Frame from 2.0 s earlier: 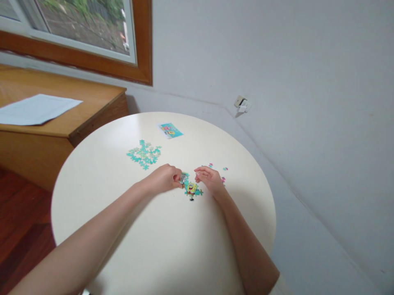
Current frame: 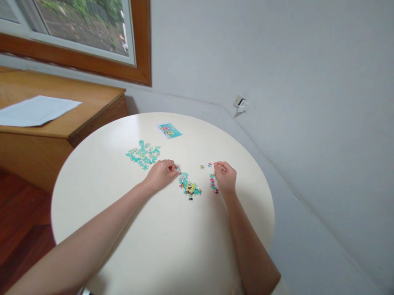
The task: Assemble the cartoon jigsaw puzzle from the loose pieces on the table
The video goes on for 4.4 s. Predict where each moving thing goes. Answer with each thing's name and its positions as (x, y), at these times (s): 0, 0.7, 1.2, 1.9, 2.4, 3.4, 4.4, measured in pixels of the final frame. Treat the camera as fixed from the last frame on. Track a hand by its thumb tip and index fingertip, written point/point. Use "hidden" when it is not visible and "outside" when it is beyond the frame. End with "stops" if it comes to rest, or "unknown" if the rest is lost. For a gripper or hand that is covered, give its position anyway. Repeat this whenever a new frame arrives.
pale blue jigsaw piece: hidden hidden hidden hidden (209, 167) (199, 171) (197, 177)
left hand: (178, 172)/(171, 175) (174, 171)/(174, 169) (174, 171)/(175, 170) (173, 171)/(175, 171) (174, 168)/(176, 171) (184, 171)/(182, 174) (178, 169)/(178, 171)
right hand: (214, 164)/(214, 166) (205, 172)/(202, 167) (204, 172)/(202, 169) (226, 170)/(221, 165) (212, 168)/(205, 166) (199, 172)/(192, 172) (216, 178)/(219, 178)

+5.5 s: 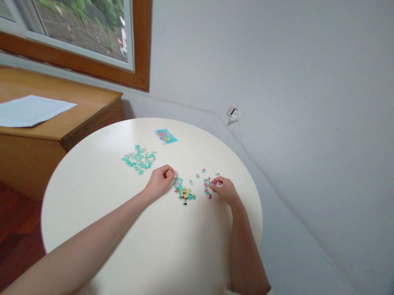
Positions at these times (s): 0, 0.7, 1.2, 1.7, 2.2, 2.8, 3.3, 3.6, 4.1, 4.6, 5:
teal and pink jigsaw piece: (210, 184) (206, 179) (183, 180) (181, 183) (181, 184) (180, 185) (179, 188) (179, 190) stops
left hand: (173, 175)/(174, 176) (173, 175)/(175, 176) (178, 177)/(178, 179) (181, 183)/(181, 185) (179, 184)/(181, 186) (179, 186)/(179, 189) (176, 191)/(178, 192) (175, 193)/(177, 195) (174, 195)/(176, 196) stops
right hand: (210, 186)/(210, 184) (207, 180)/(206, 179) (185, 184)/(181, 181) (183, 185)/(183, 182) (189, 180)/(189, 178) (189, 179)/(189, 180) stops

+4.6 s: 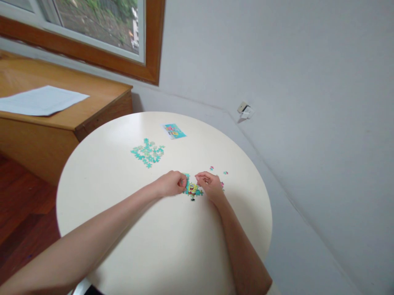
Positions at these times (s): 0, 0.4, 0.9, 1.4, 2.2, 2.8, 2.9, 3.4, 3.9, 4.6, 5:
left hand: (181, 189)/(182, 192) (181, 189)/(181, 191) (185, 177)/(180, 179) (184, 177)/(182, 178) (181, 179)/(180, 179) (178, 176)/(176, 176) (179, 176)/(175, 175) (186, 178)/(173, 176) (186, 173)/(172, 173) (178, 162)/(174, 163) (176, 167)/(170, 168)
right hand: (195, 177)/(195, 179) (196, 177)/(195, 179) (197, 178)/(196, 179) (201, 174)/(201, 174) (201, 174)/(202, 175) (202, 174)/(202, 176) (202, 173)/(201, 176) (209, 170)/(208, 173) (221, 170)/(220, 172) (239, 175)/(233, 178) (235, 175)/(230, 179)

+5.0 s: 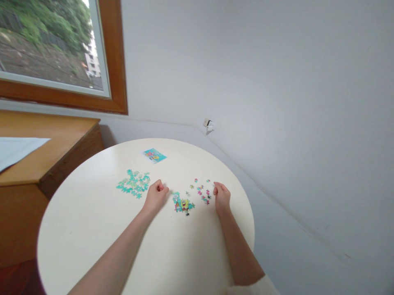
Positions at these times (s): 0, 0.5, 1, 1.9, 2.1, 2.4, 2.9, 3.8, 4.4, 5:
teal and black jigsaw piece: (209, 197) (209, 197) (207, 197) (204, 198) (204, 197) (204, 197) (202, 195) (190, 193) (186, 200) (183, 205)
right hand: (215, 181)/(213, 185) (209, 194)/(212, 196) (208, 199)/(209, 198) (204, 200)/(202, 196) (203, 197)/(204, 194) (202, 198)/(205, 199) (201, 196)/(203, 195) (189, 197)/(190, 191) (185, 205)/(185, 201) (184, 211)/(182, 206)

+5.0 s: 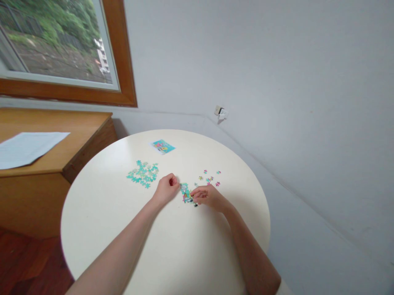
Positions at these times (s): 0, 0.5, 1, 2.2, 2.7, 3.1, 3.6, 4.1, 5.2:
teal and black jigsaw piece: (191, 197) (190, 201) (191, 202) (190, 203) (190, 202) (190, 202) (191, 203) (190, 209) (190, 209)
left hand: (176, 185)/(175, 186) (176, 185)/(175, 186) (176, 185)/(175, 186) (188, 207)/(187, 197) (189, 207)/(187, 197) (190, 205)/(187, 197) (189, 205)/(188, 198) (176, 178)/(172, 186) unknown
right hand: (192, 202)/(190, 197) (191, 204)/(189, 201) (192, 205)/(190, 202) (194, 209)/(191, 205) (194, 205)/(192, 203) (192, 205)/(195, 203) (193, 203)/(195, 201) (203, 174)/(217, 185) (168, 193)/(170, 179)

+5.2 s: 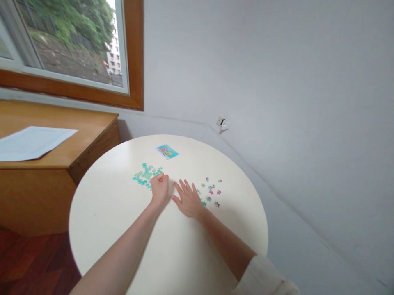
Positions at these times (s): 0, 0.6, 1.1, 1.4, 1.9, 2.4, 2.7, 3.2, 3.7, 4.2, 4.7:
pale blue jigsaw piece: hidden hidden hidden hidden hidden hidden hidden (204, 192) (201, 188) (198, 190) (194, 190)
right hand: (173, 198)/(175, 184) (176, 196)/(181, 183) (176, 199)/(183, 185) (182, 179)/(191, 161) (178, 186)/(186, 172) (187, 186)/(190, 175) (204, 187)/(202, 186) (204, 192)/(204, 191) (203, 191)/(198, 188) (197, 188)/(195, 188) (193, 189)/(193, 188)

